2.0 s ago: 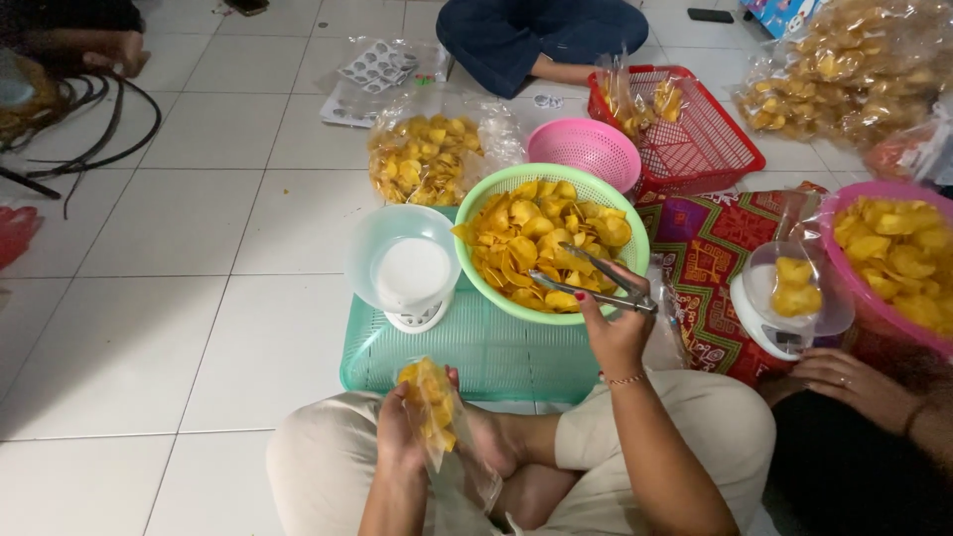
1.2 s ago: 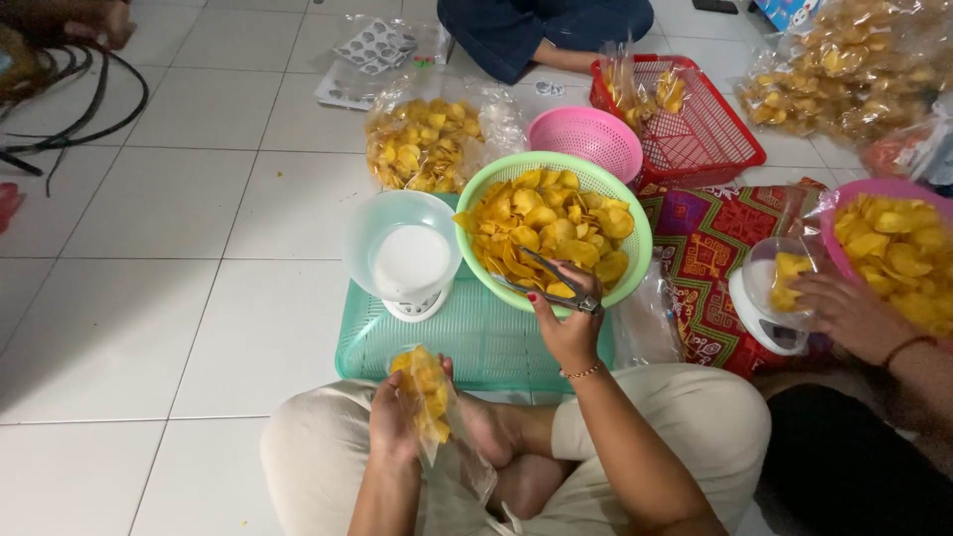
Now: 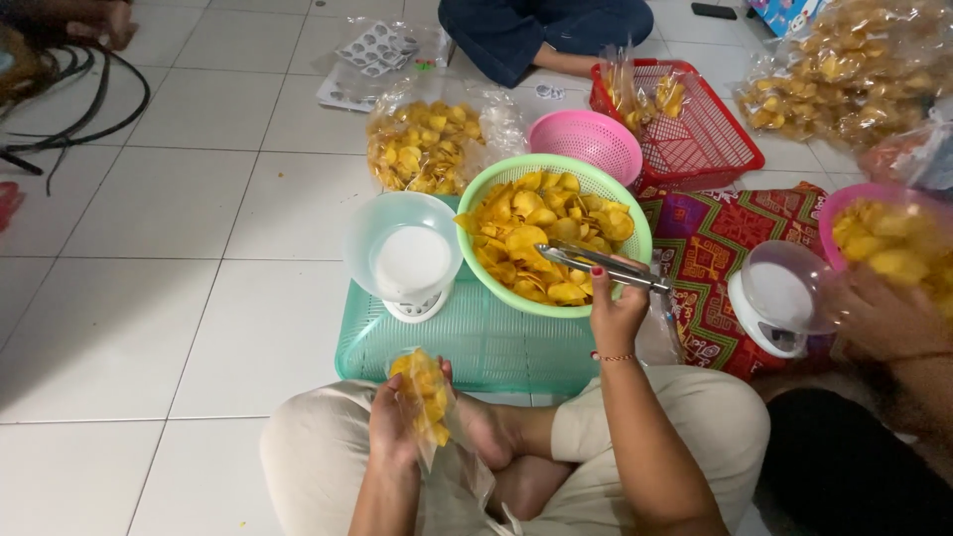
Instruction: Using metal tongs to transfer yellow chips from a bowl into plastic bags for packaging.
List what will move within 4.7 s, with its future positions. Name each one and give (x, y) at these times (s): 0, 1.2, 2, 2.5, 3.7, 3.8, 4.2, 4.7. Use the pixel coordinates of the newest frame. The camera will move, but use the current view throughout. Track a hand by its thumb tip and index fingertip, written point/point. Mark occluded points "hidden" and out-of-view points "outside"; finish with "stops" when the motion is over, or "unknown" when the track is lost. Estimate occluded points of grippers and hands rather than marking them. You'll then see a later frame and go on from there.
metal tongs: (603, 266) (606, 256) (615, 266) (622, 266) hidden hidden (659, 240) (593, 252)
right hand: (593, 269)/(608, 258) (596, 260)/(619, 245) (604, 272)/(629, 257) (612, 270)/(629, 258) unknown

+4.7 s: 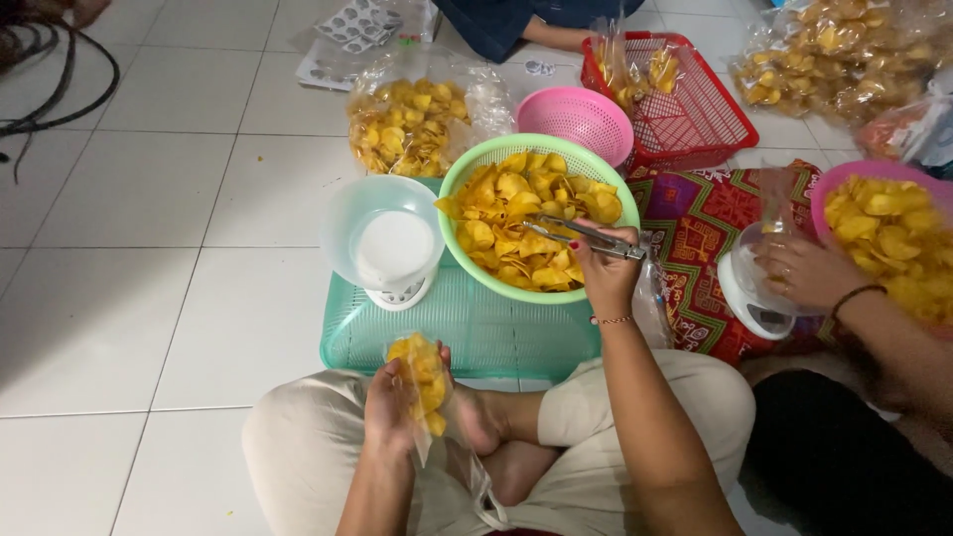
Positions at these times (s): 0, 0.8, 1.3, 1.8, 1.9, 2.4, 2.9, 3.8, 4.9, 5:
metal tongs: (585, 237) (587, 256) (582, 253) (635, 276) (645, 311) (566, 449) (573, 446) (536, 435) (638, 396) (633, 397)
small plastic bag of chips: (421, 384) (419, 385) (416, 388) (409, 374) (403, 356) (399, 337) (391, 334) (386, 324) (378, 259) (378, 259)
left hand: (398, 364)/(429, 343) (394, 367)/(422, 346) (391, 367)/(421, 347) (364, 353)/(393, 340) (358, 339)/(386, 322) (351, 331)/(374, 305) (343, 334)/(367, 301) (339, 311)/(363, 281) (379, 289)/(419, 287) (378, 307)/(408, 300)
right hand: (574, 242)/(600, 234) (569, 282)/(601, 237) (562, 262)/(590, 248) (626, 279)/(650, 272) (644, 327)/(672, 307) (557, 491)/(601, 458) (542, 466)/(585, 440) (520, 481)/(567, 446) (613, 438)/(675, 380) (610, 439)/(671, 378)

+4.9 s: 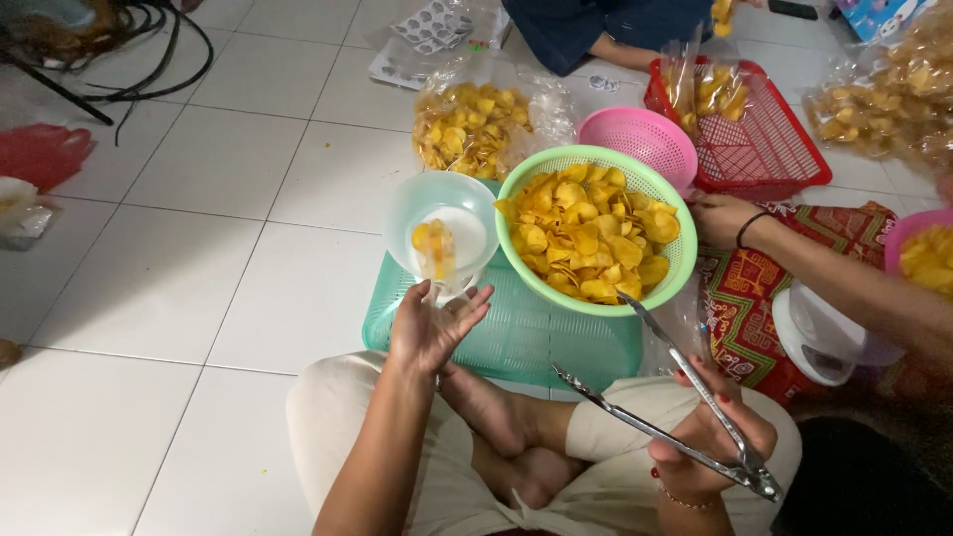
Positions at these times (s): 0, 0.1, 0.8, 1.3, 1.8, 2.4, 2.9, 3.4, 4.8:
metal tongs: (682, 412) (677, 414) (646, 408) (506, 353) (513, 240) (780, 65) (748, 100) (705, 186) hidden
small plastic bag of chips: (433, 250) (433, 250) (433, 250) (433, 250) (429, 233) (685, 162) (710, 121) (672, 175) (657, 151)
left hand: (427, 281)/(464, 283) (424, 297)/(451, 295) (385, 362)/(398, 352) (385, 362)/(392, 351) (394, 344)/(401, 332) (395, 316)/(393, 302) (399, 300)/(400, 292) (409, 292)/(409, 283) (404, 291)/(402, 279)
right hand: (652, 452)/(722, 402) (649, 452)/(718, 399) (612, 434)/(672, 391) (442, 370)/(452, 310) (460, 240)/(463, 238) (768, 77)/(771, 62) (756, 105)/(752, 78) (711, 194)/(710, 185) (679, 287)/(688, 295)

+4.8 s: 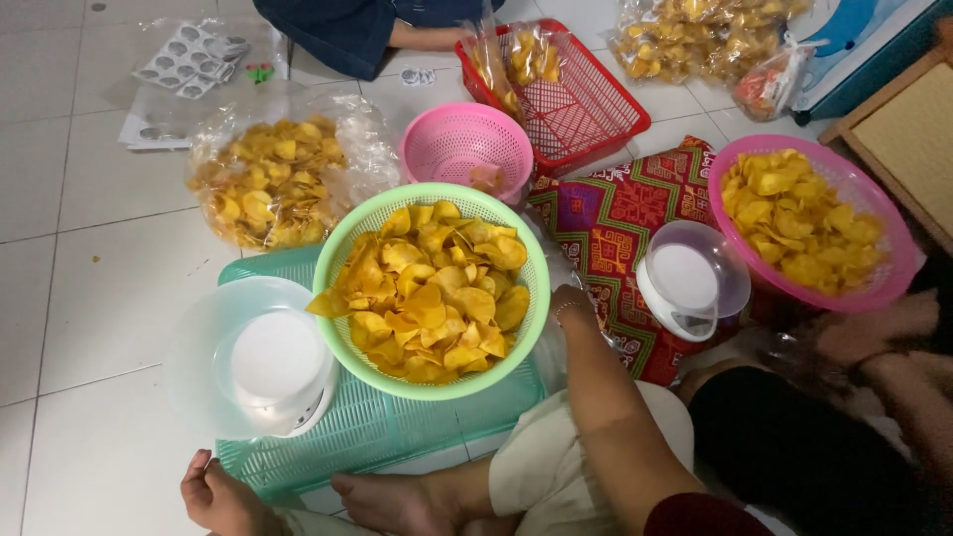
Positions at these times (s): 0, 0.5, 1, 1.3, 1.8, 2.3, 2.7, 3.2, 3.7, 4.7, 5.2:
metal tongs: hidden hidden (586, 251) (585, 306) (609, 278) (534, 374) (528, 400) (583, 338) (566, 342) (639, 366) (621, 350)
empty clear plastic bag: hidden hidden hidden (570, 285) (571, 276) (510, 316) (476, 303) (484, 341) (512, 371) (415, 496) outside
left hand: (215, 470)/(208, 455) (203, 482)/(199, 464) (166, 515)/(153, 493) outside (411, 505)/(422, 487) (511, 398)/(468, 329) (479, 381)/(440, 312) (452, 418)/(484, 370) (467, 468)/(518, 437) (412, 492)/(433, 482) outside
right hand: (556, 297)/(568, 299) (569, 297)/(567, 261) (558, 263)/(592, 259) (569, 271)/(581, 283) (586, 293)/(577, 274) (534, 396)/(499, 351) (512, 421)/(491, 372) (553, 375)/(548, 291) (545, 360)/(529, 330) (569, 327)/(578, 309) (583, 336)/(591, 326)

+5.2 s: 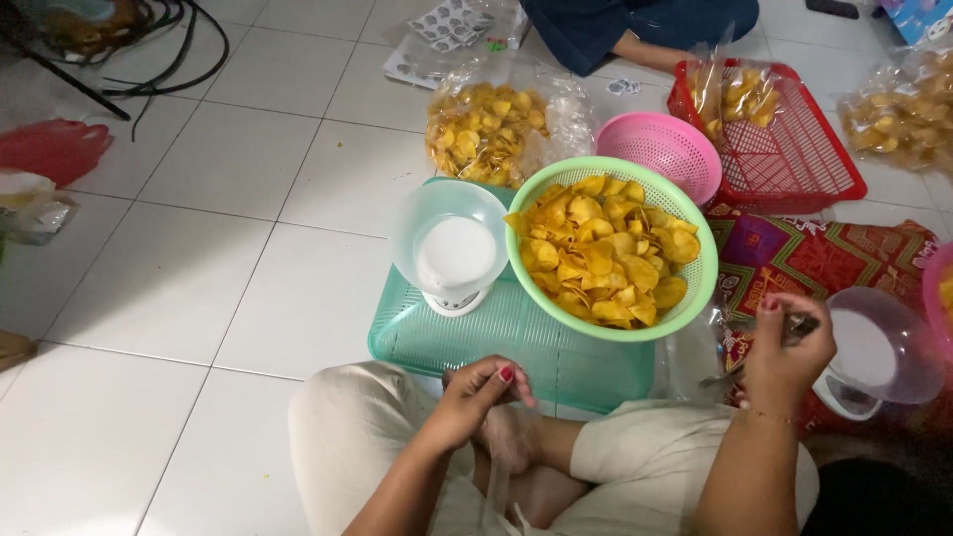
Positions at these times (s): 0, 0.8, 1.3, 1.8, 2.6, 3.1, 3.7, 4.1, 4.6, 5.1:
metal tongs: (797, 328) (615, 460) (589, 462) (576, 470) (562, 452) (584, 449) (527, 475) (537, 479) (561, 498) (554, 484)
empty clear plastic bag: (506, 447) (551, 452) (537, 452) (526, 465) (521, 444) (508, 409) (485, 425) (444, 403) (424, 361) (445, 352)
left hand: (511, 377)/(525, 384) (551, 457)/(563, 453) (529, 452)/(535, 449) (527, 467)/(522, 460) (522, 444)/(519, 427) (454, 396)/(457, 377) (457, 389)/(457, 345) (457, 400)/(452, 332) (458, 404)/(455, 346) (489, 419)/(492, 365)
right hand: (761, 306)/(773, 299) (606, 490)/(601, 431) (559, 458)/(560, 452) (548, 471)/(550, 463) (544, 456)/(542, 444) (564, 453)/(565, 442) (524, 479)/(516, 466) (520, 489)/(504, 428) (549, 450)/(512, 420) (549, 440)/(536, 417)

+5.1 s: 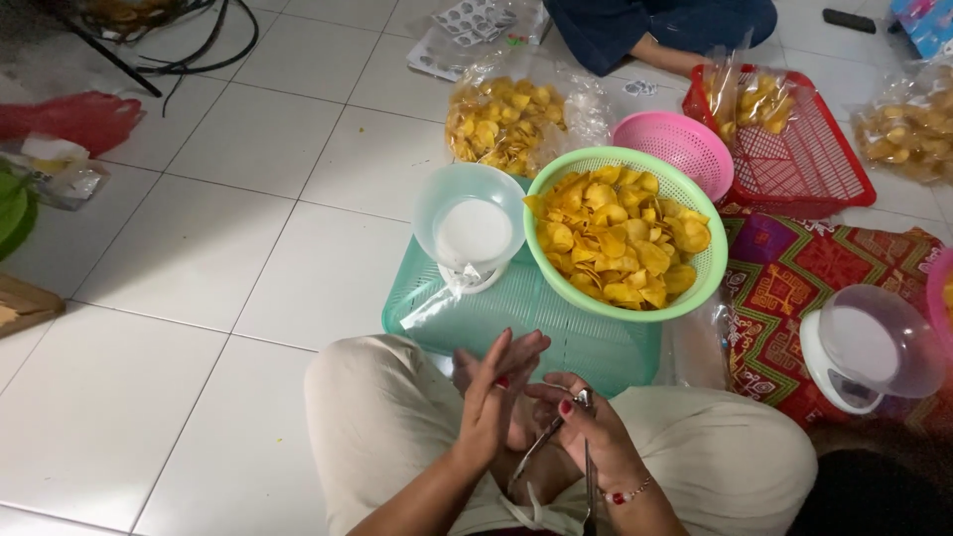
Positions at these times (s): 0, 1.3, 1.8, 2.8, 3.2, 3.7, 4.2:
metal tongs: (567, 450) (574, 456) (562, 457) (562, 461) (584, 459) (651, 391) (575, 393)
empty clear plastic bag: (465, 320) (527, 377) (518, 352) (463, 369) (498, 369) (478, 352) (462, 358)
left hand: (507, 383)/(512, 332) (521, 411)/(505, 324) (487, 387)/(490, 321) (514, 389)/(494, 325) (478, 349)/(469, 298) (455, 322)/(476, 303) (441, 337)/(457, 317)
right hand: (564, 407)/(551, 387) (578, 419)/(542, 365) (553, 421)/(557, 424) (546, 426)/(524, 381) (576, 421)/(548, 392) (696, 370)/(661, 371) (559, 383)/(557, 392)

